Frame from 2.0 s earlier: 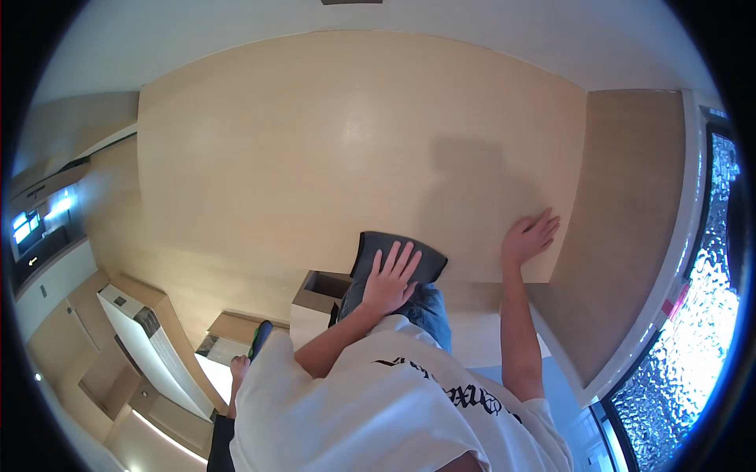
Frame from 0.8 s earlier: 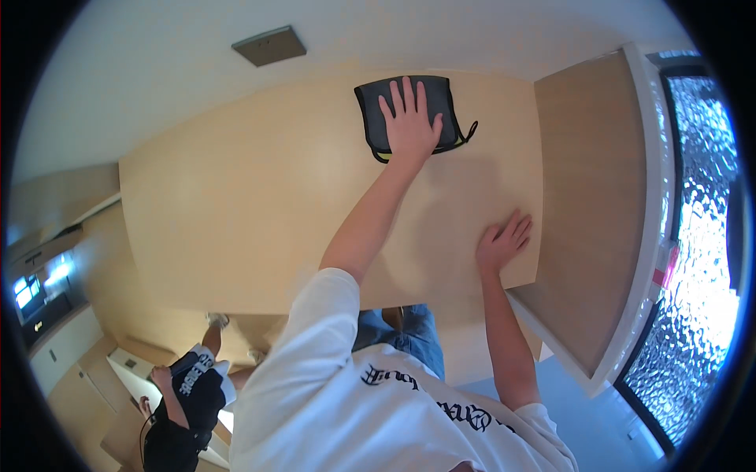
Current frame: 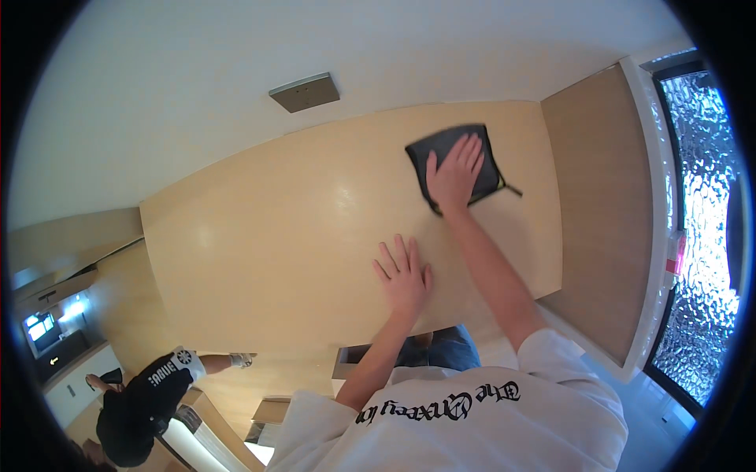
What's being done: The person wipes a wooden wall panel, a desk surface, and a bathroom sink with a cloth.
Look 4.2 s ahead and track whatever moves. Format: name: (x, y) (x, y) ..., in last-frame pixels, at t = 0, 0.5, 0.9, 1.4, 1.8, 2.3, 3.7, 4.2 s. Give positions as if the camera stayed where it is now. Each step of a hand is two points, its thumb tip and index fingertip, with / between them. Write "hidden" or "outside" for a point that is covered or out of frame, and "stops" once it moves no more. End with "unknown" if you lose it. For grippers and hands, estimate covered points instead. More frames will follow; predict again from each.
dark gray and yellow-green cloth: (455, 166) (472, 272) (492, 214) (503, 154) (535, 279) (527, 125) (503, 120) (471, 289)
right hand: (433, 151)/(468, 135) (451, 271)/(484, 249) (474, 201)/(510, 188) (483, 146)/(508, 127) (523, 272)/(551, 259) (511, 116)/(527, 96) (482, 110)/(507, 95) (449, 293)/(472, 265)

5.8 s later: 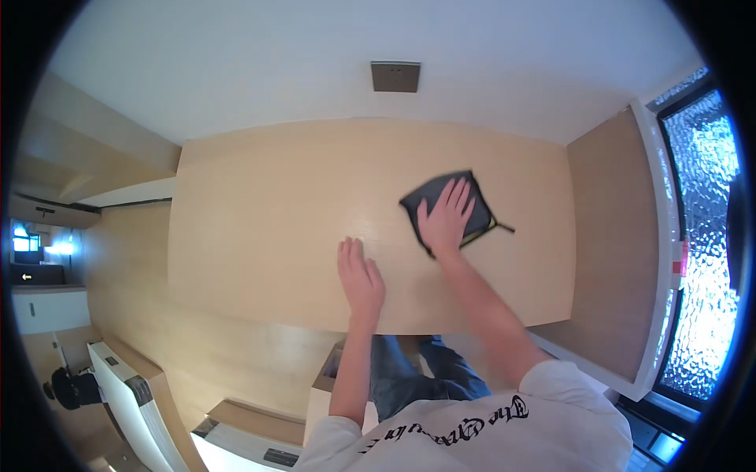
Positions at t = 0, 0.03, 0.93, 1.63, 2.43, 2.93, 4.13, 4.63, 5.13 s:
dark gray and yellow-green cloth: (448, 212) (447, 200) (415, 275) (400, 239) (357, 152) (353, 278) (330, 307) (322, 155) (342, 301)
left hand: (369, 263)/(358, 243) (361, 263)/(349, 243) (364, 272)/(353, 250) (356, 263)/(348, 246) (319, 277)/(308, 261) (306, 285)/(285, 266) (290, 243)/(279, 217) (294, 239)/(286, 216) (280, 238)/(280, 231)
right hand: (423, 207)/(453, 186) (424, 190)/(454, 170) (391, 284)/(405, 247) (377, 244)/(389, 212) (333, 154)/(344, 123) (331, 291)/(328, 259) (314, 321)/(311, 291) (299, 159)/(306, 131) (327, 318)/(319, 288)

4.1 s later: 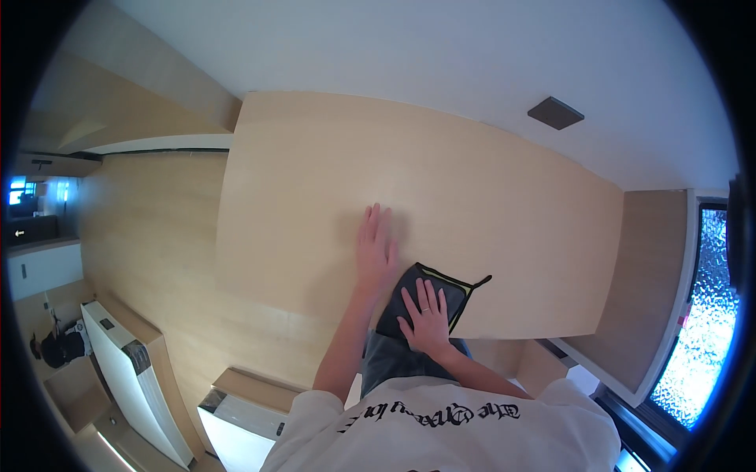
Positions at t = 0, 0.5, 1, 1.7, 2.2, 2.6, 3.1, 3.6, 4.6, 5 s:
dark gray and yellow-green cloth: (423, 307) (436, 148) (434, 302) (416, 167) (377, 237) (393, 151) (358, 265) (364, 158) (311, 145) (274, 233)
left hand: (396, 239)/(386, 209) (394, 233)/(391, 207) (380, 230)/(383, 224) (365, 269)/(362, 245) (326, 257)/(322, 237) (324, 251)/(322, 225) (306, 250)/(304, 226) (254, 251)/(243, 230) (253, 256)/(243, 236) (235, 244)/(233, 227)
right hand: (401, 319)/(405, 290) (409, 145)/(423, 116) (414, 316)/(414, 288) (393, 163)/(408, 136) (350, 241)/(365, 207) (367, 147)/(382, 121) (330, 276)/(333, 242) (343, 150)/(359, 126) (290, 140)/(305, 115) (250, 246)/(253, 212)

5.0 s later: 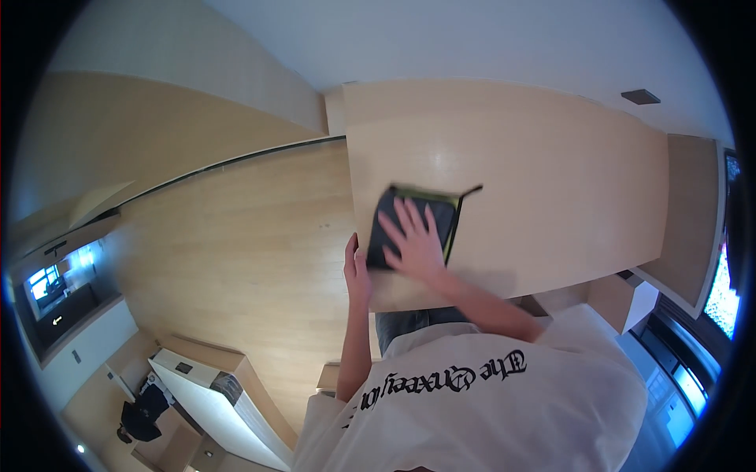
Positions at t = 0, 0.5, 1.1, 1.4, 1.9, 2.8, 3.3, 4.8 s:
dark gray and yellow-green cloth: (413, 230) (400, 120) (404, 264) (399, 129) (397, 269) (526, 246) (563, 224) (583, 224)
left hand: (362, 253)/(349, 235) (386, 267)/(370, 239) (370, 296)/(366, 274) (381, 297)/(376, 267) (351, 264)/(356, 251) (357, 259)/(340, 246) (351, 251)/(334, 239) (515, 240)/(503, 217)
right hand: (386, 250)/(383, 214) (355, 122)/(386, 85) (376, 262)/(388, 234) (366, 125)/(383, 95) (376, 279)/(375, 252) (507, 252)/(519, 225) (548, 209)/(571, 201) (565, 224)/(583, 205)

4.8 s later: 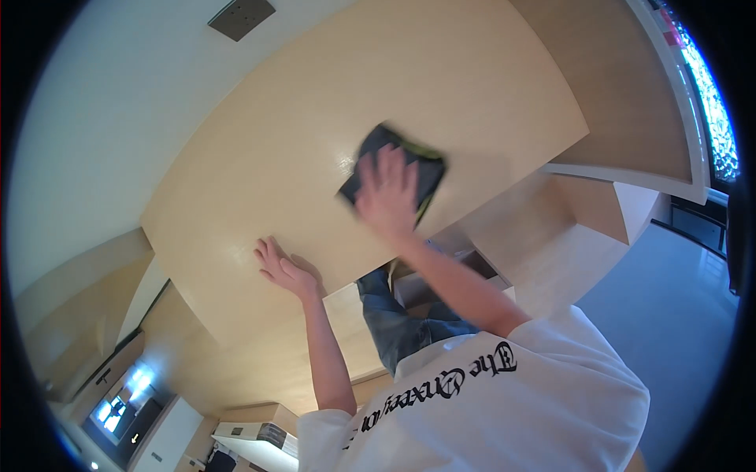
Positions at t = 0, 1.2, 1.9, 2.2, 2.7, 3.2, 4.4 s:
dark gray and yellow-green cloth: (392, 178) (363, 159) (455, 46) (299, 188) (482, 13) (313, 125) (271, 93)
left hand: (281, 257)/(267, 239) (290, 245)/(271, 236) (291, 250)/(271, 241) (293, 250)/(273, 240) (297, 252)/(272, 242) (303, 252)/(277, 242) (307, 86)/(271, 79)
right hand: (362, 195)/(369, 159) (337, 183)/(332, 149) (430, 40)/(448, 22) (289, 226)/(272, 194) (464, 10)/outside (297, 154)/(286, 124) (446, 113)/(454, 86)

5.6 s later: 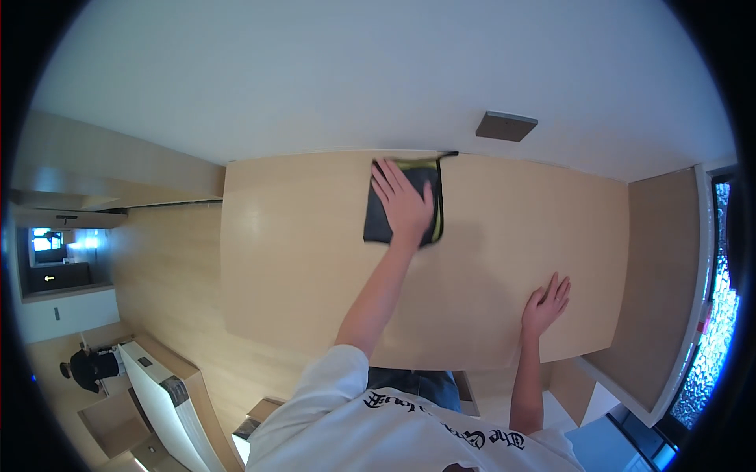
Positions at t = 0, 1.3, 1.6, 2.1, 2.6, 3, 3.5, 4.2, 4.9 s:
dark gray and yellow-green cloth: (404, 202) (360, 335) (342, 218) (336, 275) (311, 262) (279, 179) (267, 316) (248, 295) (260, 180)
left hand: (425, 186)/(386, 165) (378, 338)/(356, 312) (361, 210)/(326, 186) (353, 273)/(327, 246) (328, 254)/(298, 233) (291, 167)/(267, 150) (282, 314)/(252, 293) (256, 294)/(230, 276) (269, 165)/(243, 154)
right hand: (540, 290)/(555, 273) (552, 284)/(565, 269) (553, 288)/(565, 274) (554, 285)/(567, 271) (449, 278)/(463, 255) (444, 279)/(461, 257) unknown

